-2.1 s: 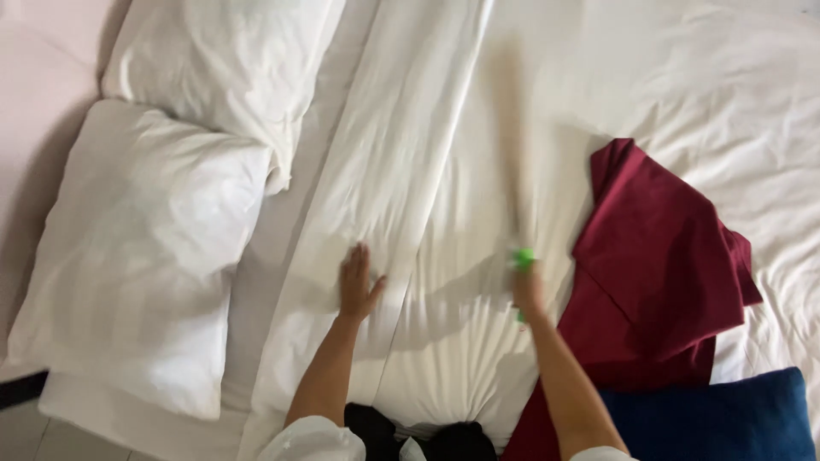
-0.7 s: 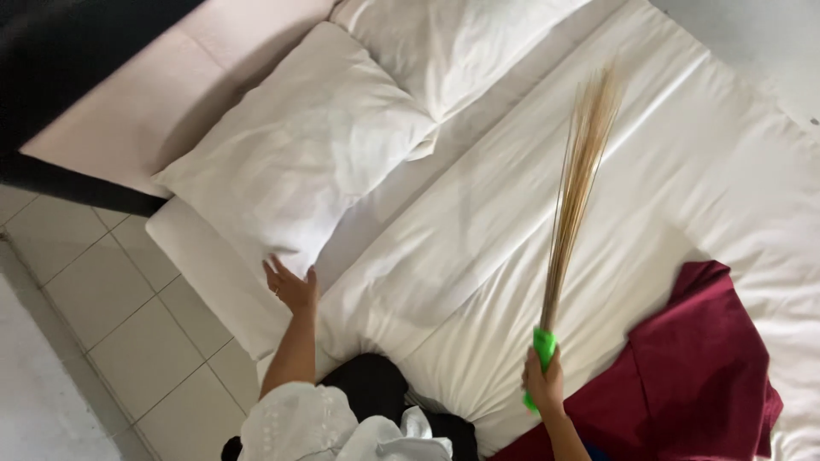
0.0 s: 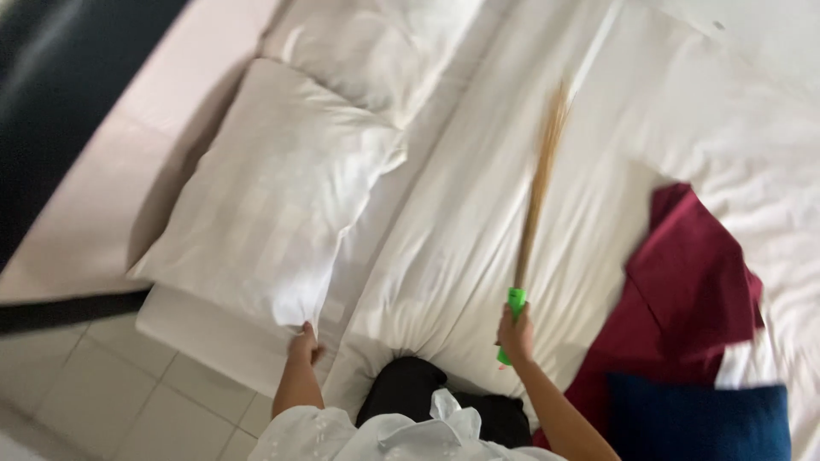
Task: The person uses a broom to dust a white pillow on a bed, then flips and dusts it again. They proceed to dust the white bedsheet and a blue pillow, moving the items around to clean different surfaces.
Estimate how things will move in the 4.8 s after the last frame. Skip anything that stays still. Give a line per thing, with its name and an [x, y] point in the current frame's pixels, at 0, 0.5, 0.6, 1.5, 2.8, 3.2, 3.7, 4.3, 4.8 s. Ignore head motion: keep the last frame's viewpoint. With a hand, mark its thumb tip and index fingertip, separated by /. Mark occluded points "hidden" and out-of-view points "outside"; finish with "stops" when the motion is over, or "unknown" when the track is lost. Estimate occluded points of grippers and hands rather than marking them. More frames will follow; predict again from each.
stick broom with green handle: [533, 224] [604, 342] [609, 338] [565, 321] [551, 435] outside [412, 411] [576, 382] [485, 391]
left hand: [320, 321]/[312, 340] [413, 286]/[402, 285] [417, 289]/[404, 288] [391, 280]/[382, 279] [300, 442]/[288, 428] [308, 401]/[293, 384] [328, 392]/[320, 381] [334, 392]/[318, 377] [327, 404]/[317, 397]
right hand: [503, 306]/[510, 306] [557, 388]/[565, 393] [561, 390]/[570, 394] [525, 395]/[527, 401] outside outside outside [512, 444]/[520, 443] outside

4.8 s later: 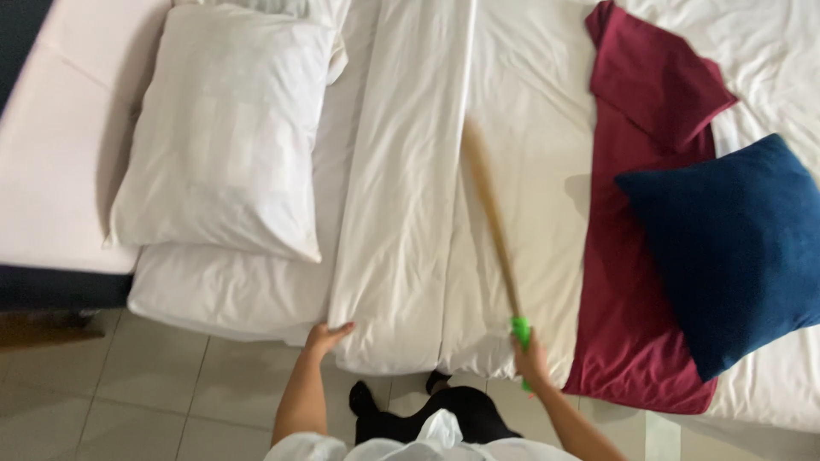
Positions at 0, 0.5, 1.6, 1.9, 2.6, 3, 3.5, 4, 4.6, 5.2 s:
stick broom with green handle: [502, 254] [395, 291] [815, 282] outside outside [682, 129] [417, 216] [444, 207] [481, 206] [510, 237]
dark blue square pillow: [735, 250] [735, 250] [735, 250] [749, 230] [461, 200] [438, 175] [424, 192] [423, 188] [424, 191] [418, 187]
left hand: [353, 322]/[343, 328] [354, 325]/[343, 328] [337, 288]/[331, 277] [362, 257]/[362, 248] [334, 193]/[343, 183] [344, 202]/[315, 180] [374, 235]/[335, 222] [373, 237]/[339, 231] [376, 258]/[350, 255] [370, 264]/[353, 271]
right hand: [510, 335]/[520, 327] [458, 368]/[465, 355] [685, 324]/[696, 349] [747, 271]/[764, 293] [634, 159]/[649, 175] [596, 232]/[613, 238] [449, 296]/[455, 290] [461, 295]/[460, 292] [474, 304]/[482, 296] [480, 355]/[495, 345]

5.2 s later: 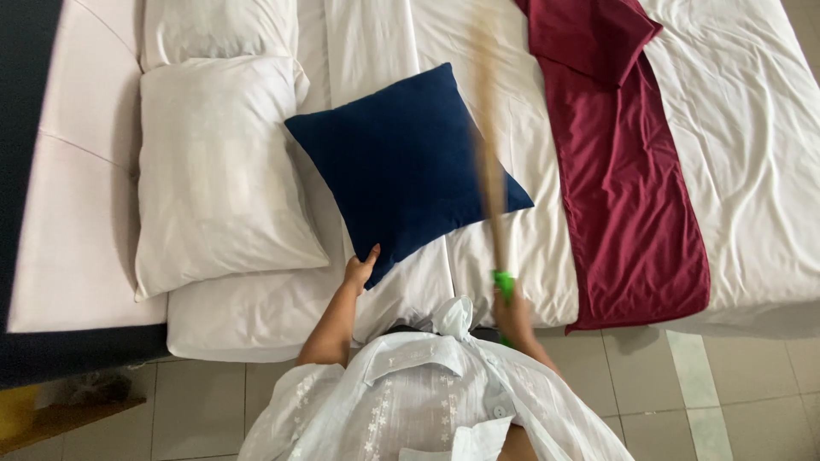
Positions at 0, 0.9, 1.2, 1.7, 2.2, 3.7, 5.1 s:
stick broom with green handle: [493, 186] [467, 192] [524, 203] [432, 200] [476, 154] [438, 176] [535, 209]
dark blue square pillow: [404, 169] [404, 169] [403, 166] [406, 174] [405, 174] [409, 171] [423, 177]
left hand: [380, 242]/[366, 257] [380, 239]/[370, 256] [379, 242]/[370, 259] [374, 249]/[364, 267] [376, 250]/[367, 269] [425, 207]/[413, 176] [352, 231]/[347, 255]
right hand: [495, 292]/[505, 282] [484, 287]/[489, 283] [517, 262]/[518, 261] [478, 240]/[470, 239] [474, 248]/[477, 246] [476, 258]/[474, 253] [537, 255]/[538, 249]

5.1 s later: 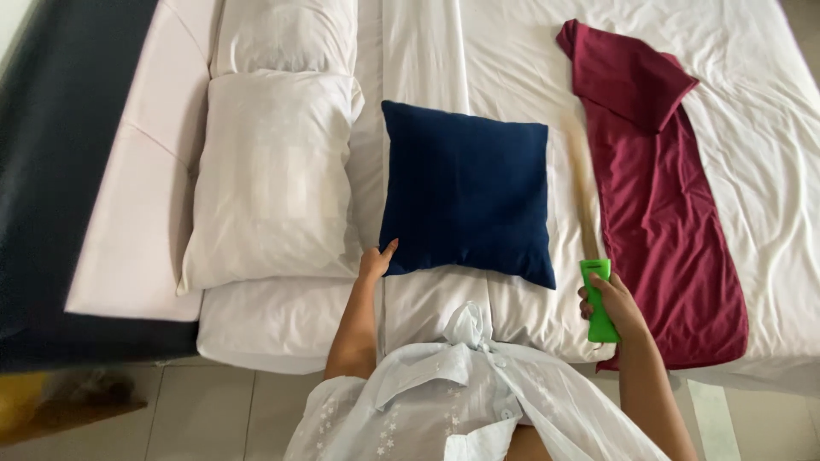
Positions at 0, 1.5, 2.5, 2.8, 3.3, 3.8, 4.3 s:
stick broom with green handle: [587, 228] [420, 276] [597, 194] [496, 189] [563, 166] [562, 202] [553, 161]
left hand: [397, 237]/[387, 261] [371, 264]/[376, 275] [372, 263]/[377, 273] [375, 261]/[379, 275] [376, 265]/[375, 274] [375, 254]/[374, 270] [399, 231]/[379, 231]
right hand: [588, 273]/[587, 268] [523, 337]/[520, 318] [568, 262]/[570, 272] [543, 277]/[551, 272] [568, 261]/[575, 265] [572, 278]/[576, 287] [541, 217]/[542, 220]

